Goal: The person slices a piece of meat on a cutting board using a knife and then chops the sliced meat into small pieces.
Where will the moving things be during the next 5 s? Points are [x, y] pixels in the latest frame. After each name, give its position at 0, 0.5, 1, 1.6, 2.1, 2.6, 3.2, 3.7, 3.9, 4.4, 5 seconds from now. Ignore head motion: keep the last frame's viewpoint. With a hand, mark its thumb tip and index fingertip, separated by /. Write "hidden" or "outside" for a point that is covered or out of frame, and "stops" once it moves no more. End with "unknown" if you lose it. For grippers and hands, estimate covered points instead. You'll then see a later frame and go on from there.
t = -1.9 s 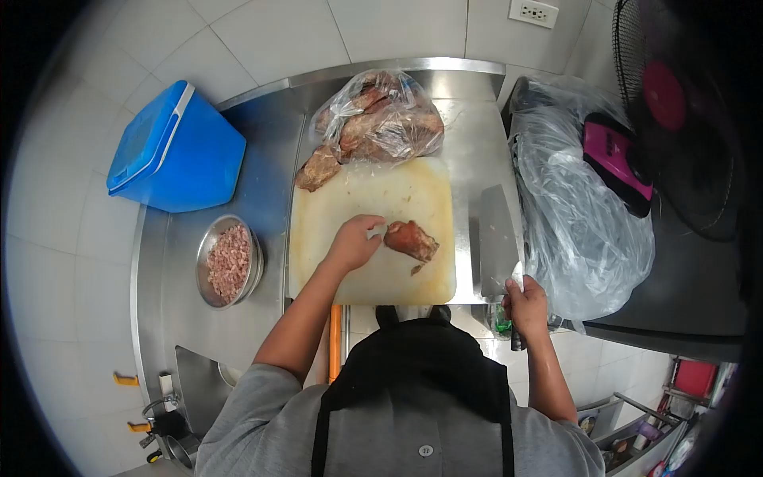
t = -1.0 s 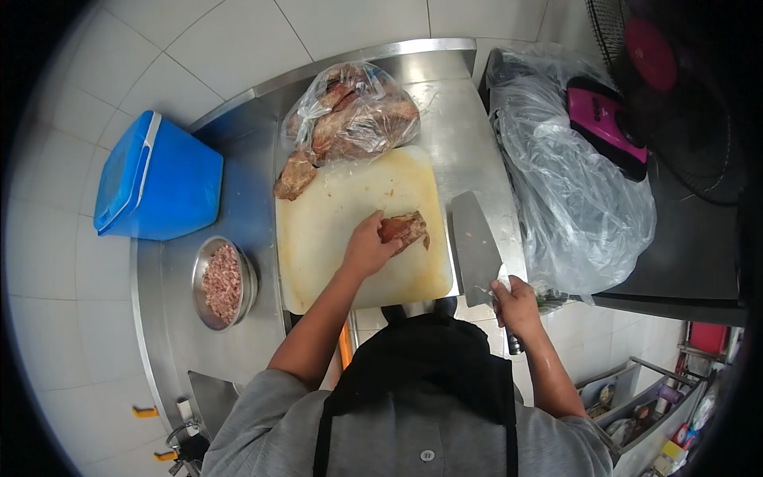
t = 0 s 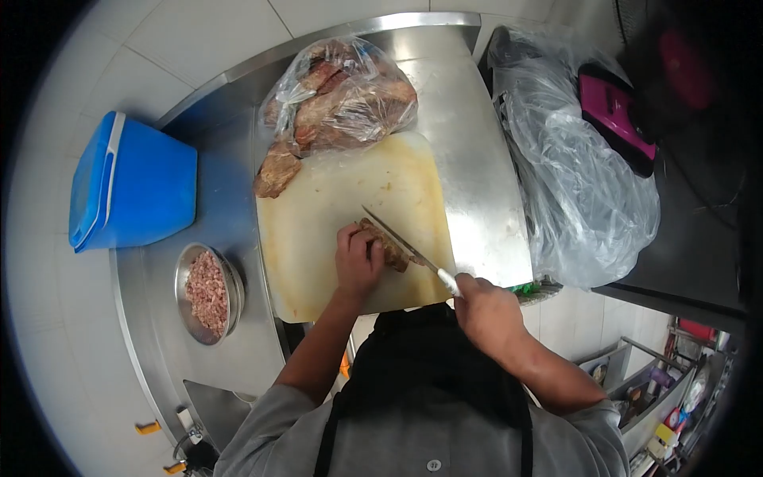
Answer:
cleaver knife with white-wrapped handle: [411, 249] [401, 257] [377, 233] [396, 212] [397, 249] [387, 245] [366, 223] [377, 229] [396, 224] [402, 230] [422, 204]
piece of cooked meat, pink inside: [386, 248] [384, 241] [381, 240] [383, 241] [385, 243] [382, 240] stops
left hand: [378, 242]/[372, 234] [374, 240]/[374, 231] [381, 238]/[370, 226] [370, 242]/[364, 232] [378, 241]/[370, 233] [382, 234]/[368, 224] [376, 230]/[364, 224] [372, 230]/[364, 227] [364, 231]/[361, 224] stops
right hand: [460, 297]/[465, 290] [455, 308]/[459, 306] [420, 280]/[426, 275] [443, 254]/[446, 251] [456, 299]/[459, 296] [441, 296]/[446, 292] [415, 267]/[415, 261] [419, 273]/[425, 268] [432, 258]/[438, 253] [452, 280]/[451, 273] [469, 259]/[473, 255]

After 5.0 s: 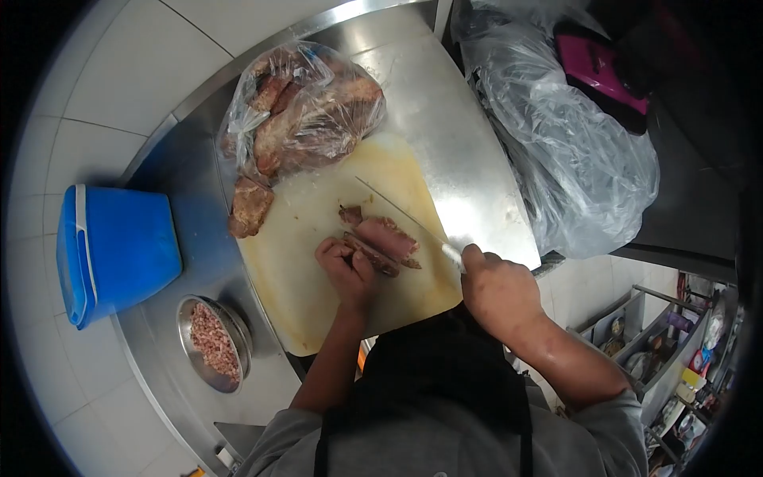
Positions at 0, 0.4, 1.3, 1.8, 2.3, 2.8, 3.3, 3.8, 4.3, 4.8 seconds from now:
cleaver knife with white-wrapped handle: [412, 219] [427, 243] [414, 268] [395, 277] [393, 264] [400, 255] [387, 272] [377, 286] [376, 285] [373, 276]
piece of cooked meat, pink inside: [373, 256] [349, 256] [366, 268] [367, 275] [365, 269] [367, 265] [360, 282] [365, 289] stops
left hand: [354, 254]/[347, 250] [339, 250]/[336, 247] [354, 261]/[353, 256] [355, 270]/[343, 259] [363, 272]/[343, 262] [364, 264]/[347, 255] [348, 281]/[346, 276] stops
right hand: [474, 271]/[477, 266] [462, 287]/[461, 264] [461, 315]/[457, 291] [436, 310]/[443, 301] [443, 304]/[453, 299] [452, 298]/[464, 297] [439, 308]/[445, 307] [431, 326]/[435, 324] [429, 323]/[431, 319] [434, 318]/[436, 312]

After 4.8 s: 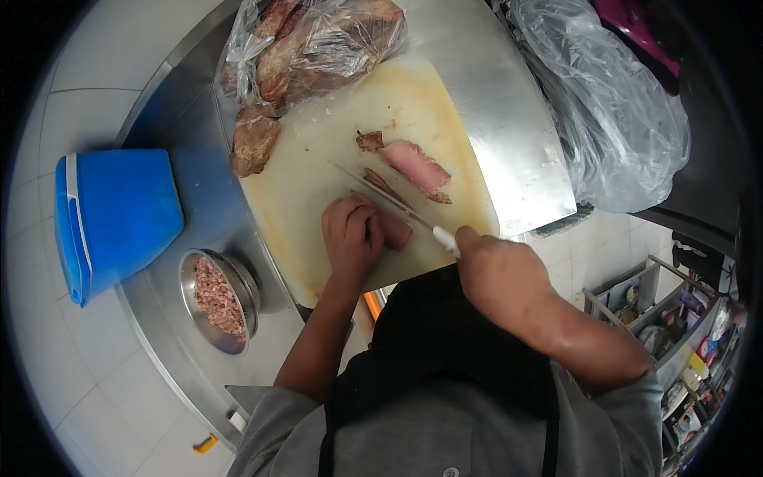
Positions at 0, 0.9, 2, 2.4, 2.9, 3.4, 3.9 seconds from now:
cleaver knife with white-wrapped handle: [399, 207] [390, 217] [407, 226] [407, 237] [401, 245] [374, 215] [390, 237]
left hand: [372, 218]/[370, 210] [377, 215]/[372, 208] [388, 243]/[362, 220] [376, 234]/[368, 218] stops
right hand: [473, 259]/[475, 252] [445, 259]/[447, 253] [476, 265]/[478, 260] [471, 280]/[479, 277] [471, 306]/[476, 302] [432, 265]/[436, 258] [462, 290]/[465, 285]

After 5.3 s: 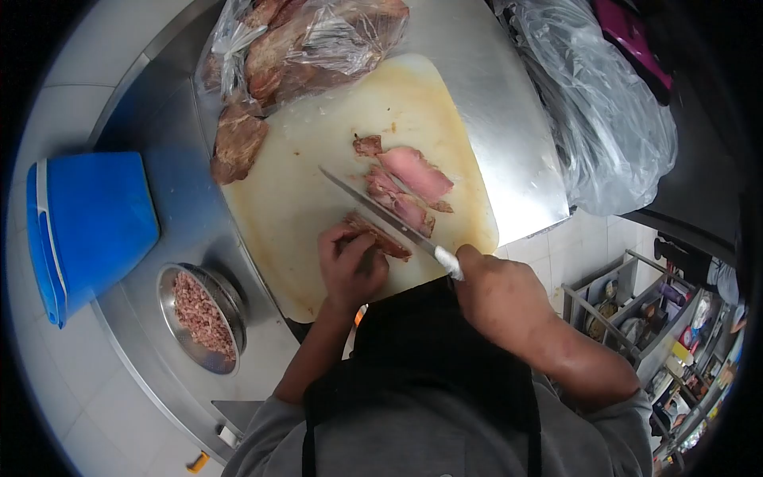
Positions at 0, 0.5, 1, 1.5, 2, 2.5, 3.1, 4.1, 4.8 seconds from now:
cleaver knife with white-wrapped handle: [392, 221] [405, 264] [397, 263] [383, 251] [401, 263] [363, 227] [387, 243] [398, 260] hidden
right hand: [465, 276]/[471, 271] [481, 321]/[487, 320] [468, 326]/[475, 323] [454, 317]/[460, 313] [472, 329]/[475, 322] [428, 283]/[431, 275] [447, 293]/[450, 287] [468, 322]/[475, 316] unknown

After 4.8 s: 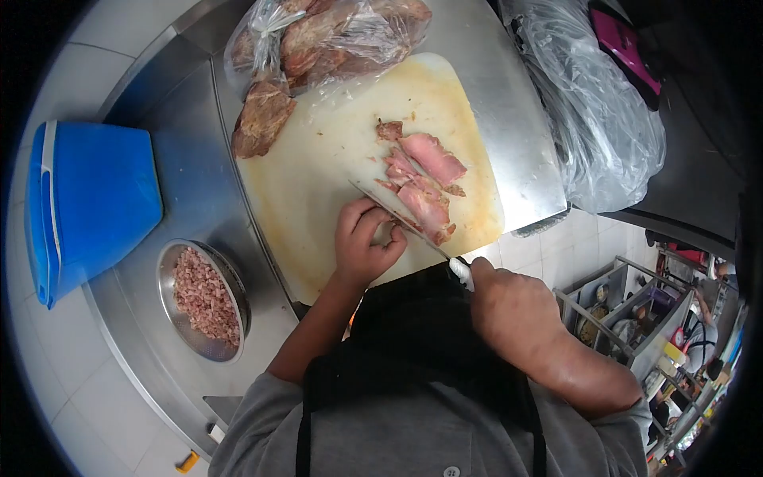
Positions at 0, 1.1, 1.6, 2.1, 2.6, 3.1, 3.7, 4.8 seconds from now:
cleaver knife with white-wrapped handle: hidden [423, 228] [410, 215] [391, 205] [386, 200] [378, 200] [381, 194] [489, 178]
piece of cooked meat, pink inside: [396, 222] [396, 212] [396, 213] [385, 211] [389, 211] [389, 213] [387, 208] [392, 249]
left hand: [392, 226]/[387, 214] [390, 223]/[382, 211] [390, 221]/[387, 207] [385, 222]/[380, 209] [385, 219]/[378, 208] [383, 219]/[378, 209] [386, 221]/[381, 212] [388, 258]/[382, 228]

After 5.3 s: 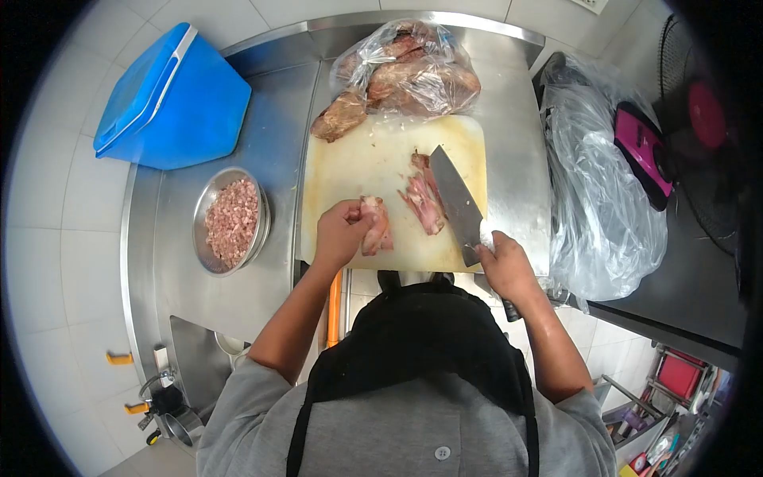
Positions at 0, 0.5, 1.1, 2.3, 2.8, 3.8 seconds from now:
cleaver knife with white-wrapped handle: [460, 212] [409, 218] [468, 196] [460, 197] [454, 195] [447, 189]
piece of cooked meat, pink inside: [374, 225] [391, 222] stops
left hand: [379, 221]/[373, 210] [390, 228]/[370, 214] [410, 245]/[413, 216] [428, 197]/[441, 185] [436, 196]/[440, 190] [431, 196]/[431, 190]
right hand: [479, 247]/[491, 247] [438, 254]/[447, 252] [482, 234]/[492, 238] [484, 233]/[493, 235] [491, 236]/[495, 234] [487, 230]/[491, 230]

